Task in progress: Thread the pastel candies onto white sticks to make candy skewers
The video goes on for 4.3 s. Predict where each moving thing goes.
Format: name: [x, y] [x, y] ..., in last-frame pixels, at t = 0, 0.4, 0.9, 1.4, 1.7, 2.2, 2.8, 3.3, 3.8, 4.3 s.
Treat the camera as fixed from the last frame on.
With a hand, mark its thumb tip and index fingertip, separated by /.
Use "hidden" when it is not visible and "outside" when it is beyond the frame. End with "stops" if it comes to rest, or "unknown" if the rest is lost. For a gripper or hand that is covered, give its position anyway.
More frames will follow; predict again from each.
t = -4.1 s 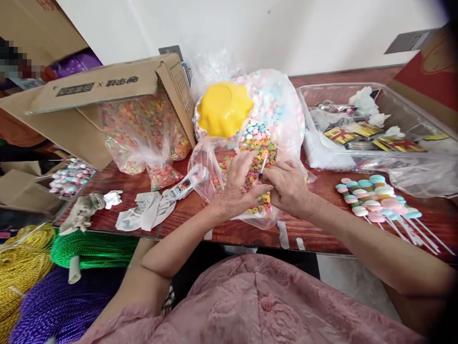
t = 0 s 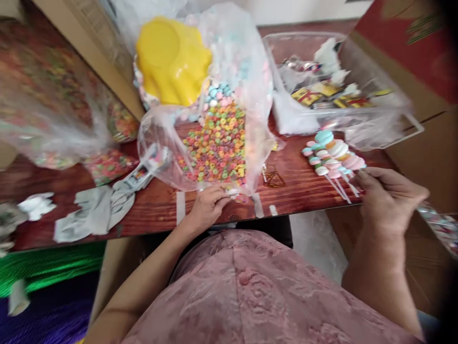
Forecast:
blue, white and pink candy skewer: [338, 150] [268, 197] [273, 211] [280, 206] [271, 209] [265, 214] [248, 212] [236, 206] [253, 202] [216, 186]
clear printed candy wrapper: [233, 195] [228, 197] [237, 209] [239, 205] [237, 205] [239, 211] [235, 211] [221, 203] [223, 198] [151, 170]
left hand: [229, 199]/[230, 202] [230, 203]/[229, 208] [239, 212]/[238, 215] [237, 208]/[237, 210] [238, 208]/[237, 210] [240, 214]/[243, 213] [254, 218]/[240, 213] [247, 218]/[243, 194] [237, 234]/[218, 238] [183, 156]/[192, 170]
right hand: [351, 172]/[348, 168] [298, 202]/[293, 202] [306, 216]/[303, 218] [310, 217]/[307, 215] [301, 219]/[298, 219] [291, 220]/[287, 221] [277, 215]/[271, 216] [270, 202]/[260, 206] [272, 208]/[270, 211] [244, 194]/[237, 193]

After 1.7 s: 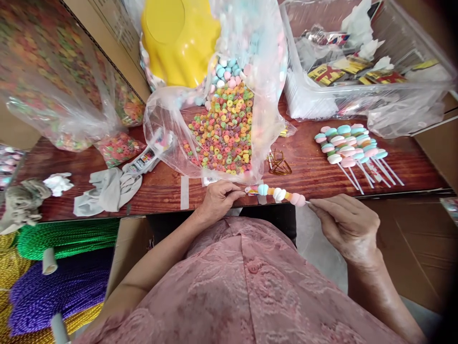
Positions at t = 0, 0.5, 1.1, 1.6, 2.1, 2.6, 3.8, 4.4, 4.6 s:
blue, white and pink candy skewer: [280, 195] [273, 200] [255, 198] [242, 190] [261, 187] [221, 166] [201, 159] [204, 157] [208, 154]
clear printed candy wrapper: [243, 190] [245, 196] [241, 197] [227, 187] [229, 182] [155, 143] [169, 134] stops
left hand: [244, 193]/[243, 195] [247, 199]/[250, 199] [260, 204]/[246, 199] [253, 203]/[250, 179] [240, 213]/[222, 217] [185, 127]/[196, 146] [161, 121]/[197, 137] [181, 136]/[205, 151] [183, 138]/[211, 145]
right hand: [312, 207]/[309, 207] [301, 207]/[296, 208] [286, 200]/[279, 201] [279, 186]/[268, 191] [281, 194]/[279, 197] [251, 175]/[243, 174] [224, 181]/[210, 174] [218, 175]/[219, 184] [226, 172]/[222, 175]

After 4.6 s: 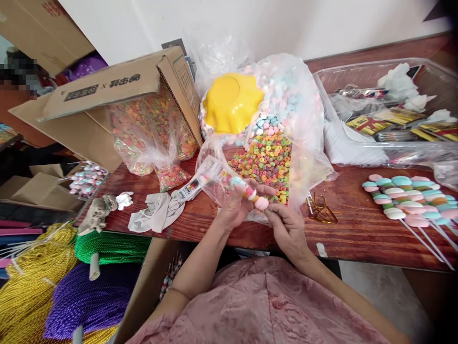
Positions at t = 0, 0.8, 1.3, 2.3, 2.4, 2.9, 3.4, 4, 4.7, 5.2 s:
blue, white and pink candy skewer: [251, 194] [253, 198] [250, 202] [246, 201] [245, 202] [239, 193] [242, 186] [273, 210] hidden hidden
clear printed candy wrapper: [223, 176] [224, 176] [229, 179] [222, 183] [223, 185] [230, 186] [238, 181] [278, 199] hidden hidden
left hand: [238, 184]/[255, 187] [236, 168]/[241, 184] [244, 181]/[246, 191] [225, 172]/[235, 188] [232, 175]/[241, 192] [249, 183]/[256, 196] [266, 193]/[269, 211] [286, 242]/[274, 260] [263, 231]/[259, 232] [265, 232]/[262, 240]
right hand: [267, 213]/[262, 215] [276, 212]/[268, 209] [266, 214]/[261, 216] [273, 220]/[265, 218] [271, 219]/[263, 217] [263, 211]/[258, 213] [263, 217]/[261, 226] [278, 223]/[264, 226] [270, 227]/[266, 228] [268, 224]/[265, 223]

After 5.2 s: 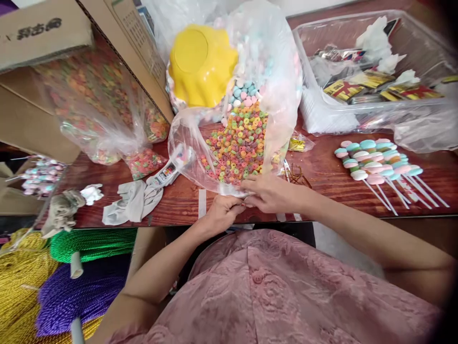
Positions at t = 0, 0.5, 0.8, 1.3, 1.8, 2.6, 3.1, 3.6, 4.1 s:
blue, white and pink candy skewer: hidden [264, 217] [270, 204] [250, 181] [284, 165] [290, 171] [270, 172] [269, 172] [283, 175]
clear printed candy wrapper: hidden [264, 217] [272, 204] [252, 176] [286, 159] [296, 162] [275, 165] [275, 165] [291, 169]
gold twist tie: hidden hidden hidden hidden [306, 173] [280, 205] [251, 187] [249, 182] [264, 189]
left hand: [246, 207]/[244, 215] [248, 219]/[249, 225] [251, 211]/[252, 219] [248, 199]/[246, 205] [283, 188]/[284, 191] [283, 193]/[280, 198] [258, 192]/[252, 203] [258, 187]/[253, 202] [266, 187]/[259, 202]
right hand: [248, 198]/[246, 198] [256, 216]/[265, 219] [282, 190]/[277, 188] [299, 165]/[295, 167] [315, 175]/[307, 180] [285, 214]/[287, 221] [265, 195]/[248, 187] [263, 193]/[250, 180] [266, 196]/[269, 198]

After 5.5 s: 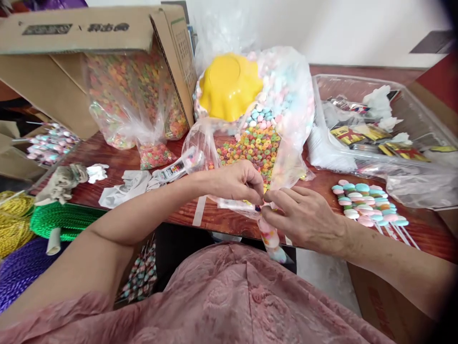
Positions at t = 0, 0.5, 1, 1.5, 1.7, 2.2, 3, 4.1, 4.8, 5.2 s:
blue, white and pink candy skewer: [270, 237] [243, 215] [240, 176] [229, 202] [232, 210] [219, 211] hidden hidden hidden hidden
clear printed candy wrapper: [273, 245] [243, 221] [238, 173] [226, 208] [232, 216] [218, 212] hidden hidden hidden hidden
gold twist tie: [262, 204] [244, 192] [251, 185] [242, 187] [236, 193] [228, 204] hidden hidden hidden hidden
left hand: [267, 206]/[262, 210] [257, 173]/[267, 167] [227, 168]/[244, 193] [237, 196]/[232, 162] [237, 189]/[244, 193] [218, 215]/[224, 213] [203, 216]/[202, 218] [245, 208]/[250, 207] [250, 202]/[247, 208] [252, 206]/[251, 207]
right hand: [270, 212]/[267, 214] [249, 191]/[252, 205] [259, 190]/[244, 187] [250, 187]/[244, 189] [243, 188]/[239, 187] [223, 206]/[232, 212] [239, 229]/[235, 232] [306, 214]/[295, 212] [381, 222]/[377, 222] [408, 191]/[411, 200]

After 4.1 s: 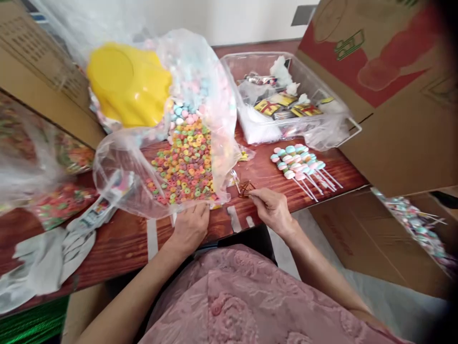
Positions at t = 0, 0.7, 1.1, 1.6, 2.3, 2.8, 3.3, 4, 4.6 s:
pink and white candy skewer: hidden hidden [305, 149] [297, 141] [291, 140] [294, 146] [276, 174] [241, 229] [232, 231]
clear printed candy wrapper: [210, 204] [210, 203] [213, 205] [212, 206] [211, 208] [210, 211] [207, 218] [220, 235] [214, 233]
left hand: [203, 215]/[210, 209] [204, 207]/[205, 213] [208, 210]/[209, 211] [208, 209]/[208, 214] [206, 211]/[209, 214] [206, 213]/[210, 214] [205, 224]/[201, 226] [216, 234]/[217, 236] [218, 235]/[217, 229]
right hand: [255, 197]/[247, 197] [310, 175]/[309, 175] [316, 144]/[321, 150] [313, 142]/[310, 139] [296, 129]/[306, 131] [306, 142]/[305, 144] unknown

